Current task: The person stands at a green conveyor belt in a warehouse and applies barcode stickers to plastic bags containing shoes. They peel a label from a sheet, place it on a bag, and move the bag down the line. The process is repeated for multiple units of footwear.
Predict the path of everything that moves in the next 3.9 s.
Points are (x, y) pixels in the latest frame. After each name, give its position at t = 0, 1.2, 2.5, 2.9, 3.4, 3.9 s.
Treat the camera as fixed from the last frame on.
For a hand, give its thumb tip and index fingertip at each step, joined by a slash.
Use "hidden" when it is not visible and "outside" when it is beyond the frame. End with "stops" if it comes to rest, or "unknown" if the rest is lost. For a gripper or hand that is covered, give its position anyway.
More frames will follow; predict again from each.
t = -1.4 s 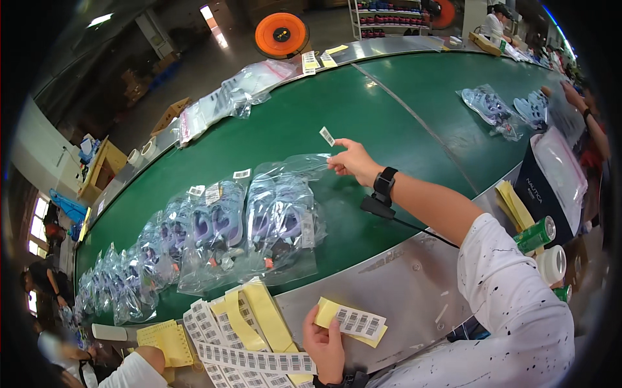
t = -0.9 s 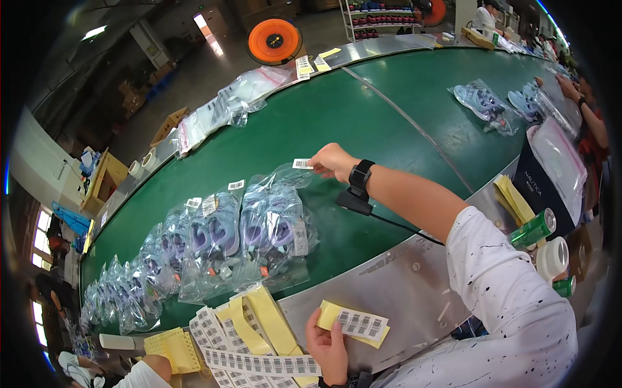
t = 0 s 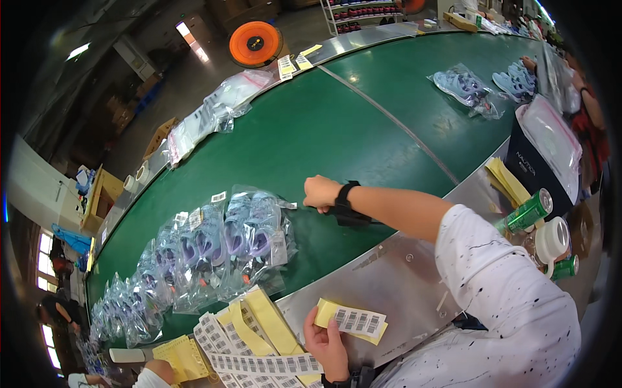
bagged pair of blue shoes: (465, 89) (455, 89) (315, 202) (315, 202) (315, 202) (305, 202)
yellow-backed barcode label strip: (352, 321) hidden (352, 346) (355, 344) (352, 314) (350, 317)
white barcode sticker: hidden hidden hidden (332, 350) (328, 162) (341, 123)
left hand: (333, 321)/(317, 308) (319, 334)/(306, 324) (333, 340)/(326, 330) (343, 339)/(330, 326) (333, 322)/(322, 310) (331, 322)/(323, 309)
right hand: (306, 207)/(314, 208) (459, 103)/(462, 94) (342, 329)/(345, 324) (348, 331)/(349, 327) (347, 164)/(346, 149) (343, 136)/(346, 126)

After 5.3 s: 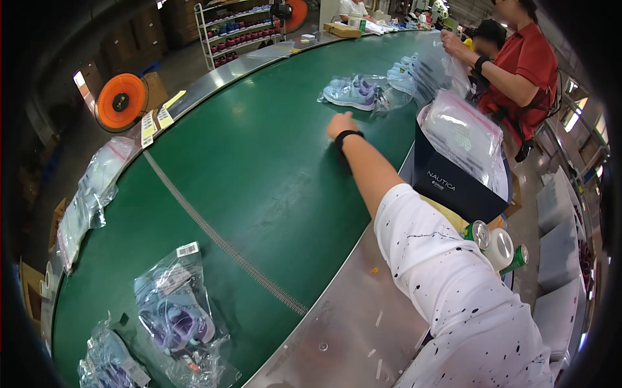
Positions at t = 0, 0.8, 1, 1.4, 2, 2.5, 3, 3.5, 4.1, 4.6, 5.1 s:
bagged pair of blue shoes: (358, 94) (368, 86) (359, 95) (347, 96) (209, 304) (217, 354) (217, 354) (214, 300) (212, 314) (209, 318) (170, 357)
bagged pair of blue shoes: hidden hidden hidden hidden hidden (364, 126) (364, 126) (364, 126) (364, 126) (364, 126) (351, 121)
yellow-backed barcode label strip: hidden hidden hidden hidden outside outside outside (302, 383) (308, 384) (307, 386) (311, 382)
white barcode sticker: hidden hidden hidden hidden hidden outside outside (197, 226) (198, 234) (203, 241) (148, 297)
right hand: (335, 127)/(340, 123) (398, 114)/(399, 115) (387, 115)/(387, 109) (363, 104)/(362, 95) (234, 312)/(224, 307) outside outside (208, 236)/(209, 209) (206, 206)/(210, 205) (218, 221)/(213, 201) (354, 129)/(351, 127)

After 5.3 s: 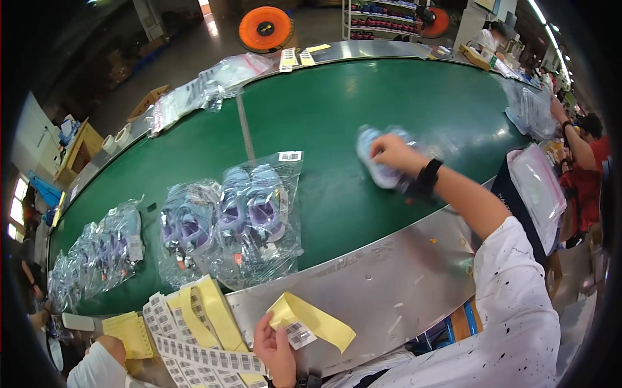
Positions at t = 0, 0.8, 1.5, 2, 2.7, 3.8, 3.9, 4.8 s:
bagged pair of blue shoes: (387, 157) (269, 195) (269, 195) (269, 195) (265, 195) (255, 195) (258, 198) (241, 215)
bagged pair of blue shoes: hidden hidden hidden (469, 138) (469, 138) (469, 138) (469, 138) (382, 166)
yellow-backed barcode label strip: (309, 320) (297, 313) (305, 335) (311, 328) (316, 318) (322, 319) (322, 319) (328, 311)
white barcode sticker: hidden (298, 315) (291, 321) (296, 315) (307, 132) (291, 155) (291, 156) (295, 158)
white barcode sticker: hidden hidden hidden hidden (293, 313) (297, 316) (295, 316) (305, 306)
left hand: (280, 329)/(271, 313) (284, 317)/(275, 305) (298, 324)/(288, 309) (303, 324)/(289, 304) (287, 318)/(267, 303) (292, 319)/(274, 305) (290, 317)/(274, 304) (295, 314)/(283, 301)
right hand: (376, 160)/(374, 156) (306, 316)/(313, 309) (309, 311)/(310, 307) (311, 304)/(312, 301) (298, 155)/(309, 137) (298, 154)/(299, 151) (301, 153)/(303, 146) (346, 193)/(343, 177)

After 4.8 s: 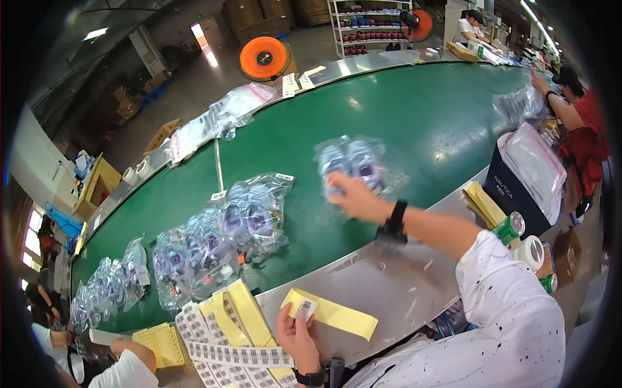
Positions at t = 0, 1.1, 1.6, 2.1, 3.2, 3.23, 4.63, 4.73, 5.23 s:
bagged pair of blue shoes: (352, 170) (295, 215) (295, 215) (295, 215) (287, 210) (286, 211) (244, 254) stops
yellow-backed barcode label strip: (328, 313) (315, 348) (318, 338) (319, 334) (310, 321) (310, 321) outside outside hidden
white barcode sticker: (306, 309) (302, 353) (308, 331) (316, 329) (322, 165) (320, 168) hidden hidden hidden
left hand: (297, 317)/(286, 307) (310, 346)/(307, 338) (315, 333)/(307, 321) (321, 331)/(314, 319) (324, 331)/(311, 318) (325, 329)/(313, 317) outside outside outside
right hand: (333, 202)/(330, 188) (323, 334)/(319, 331) (332, 321)/(328, 317) (336, 321)/(329, 316) (324, 163)/(322, 166) (323, 165)/(322, 168) (356, 279)/(346, 279) (355, 284)/(346, 285) (352, 286)/(345, 285)

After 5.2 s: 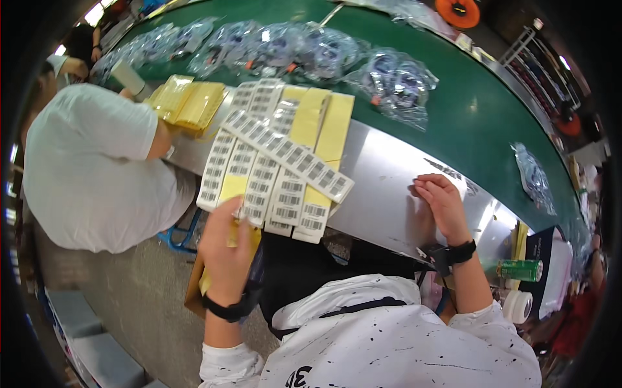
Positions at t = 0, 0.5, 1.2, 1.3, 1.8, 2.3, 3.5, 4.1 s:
bagged pair of blue shoes: (534, 177) (534, 177) (534, 177) (534, 177) (534, 177) (534, 177) (515, 156) (475, 119)
yellow-backed barcode label strip: (288, 154) (284, 156) (390, 205) (402, 223) (396, 226) (394, 233) (364, 204) (366, 223)
white barcode sticker: hidden hidden hidden hidden (417, 177) (408, 187) (509, 139) (463, 43)
left hand: (244, 221)/(240, 203) (336, 200)/(329, 183) (392, 293)/(397, 287) (392, 304)/(399, 297) (409, 188)/(416, 160) (397, 195)/(402, 182) (376, 182)/(374, 174) (374, 190)/(378, 178)
right hand: (429, 183)/(422, 178) (422, 189)/(417, 184) (386, 205)/(371, 202) (409, 191)/(395, 187) (403, 221)/(388, 213) (429, 192)/(431, 185) (502, 158)/(509, 143) (462, 83)/(467, 62)

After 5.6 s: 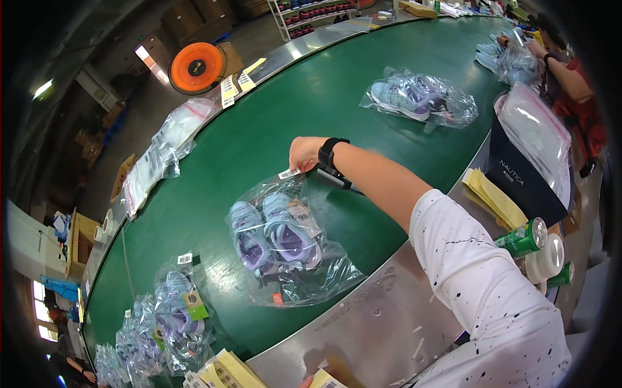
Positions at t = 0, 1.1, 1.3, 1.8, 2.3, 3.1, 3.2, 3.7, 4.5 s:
bagged pair of blue shoes: (282, 238) (243, 277) stops
bagged pair of blue shoes: (418, 99) (418, 99) (418, 99) (418, 99) (418, 99) (297, 220) (297, 220) (295, 224) (291, 226)
yellow-backed barcode label strip: (328, 381) (338, 386) outside outside (352, 373) (351, 372) (351, 372) (352, 369) (354, 357)
white barcode sticker: hidden hidden hidden outside (306, 356) (296, 132) (299, 136) (299, 154) (301, 165)
left hand: outside/(310, 378) (305, 381)/(298, 371) outside/(284, 385) (323, 382)/(315, 375) (322, 366)/(302, 354) (326, 362)/(312, 352) (325, 362)/(311, 352) (324, 360)/(312, 350) (334, 357)/(325, 348)
right hand: (289, 171)/(292, 170) (276, 308)/(278, 298) (318, 387)/(320, 380) (333, 373)/(331, 369) (327, 306)/(326, 303) (301, 159)/(303, 135) (306, 165)/(308, 140) (300, 149)/(303, 148) (431, 109)/(432, 110)

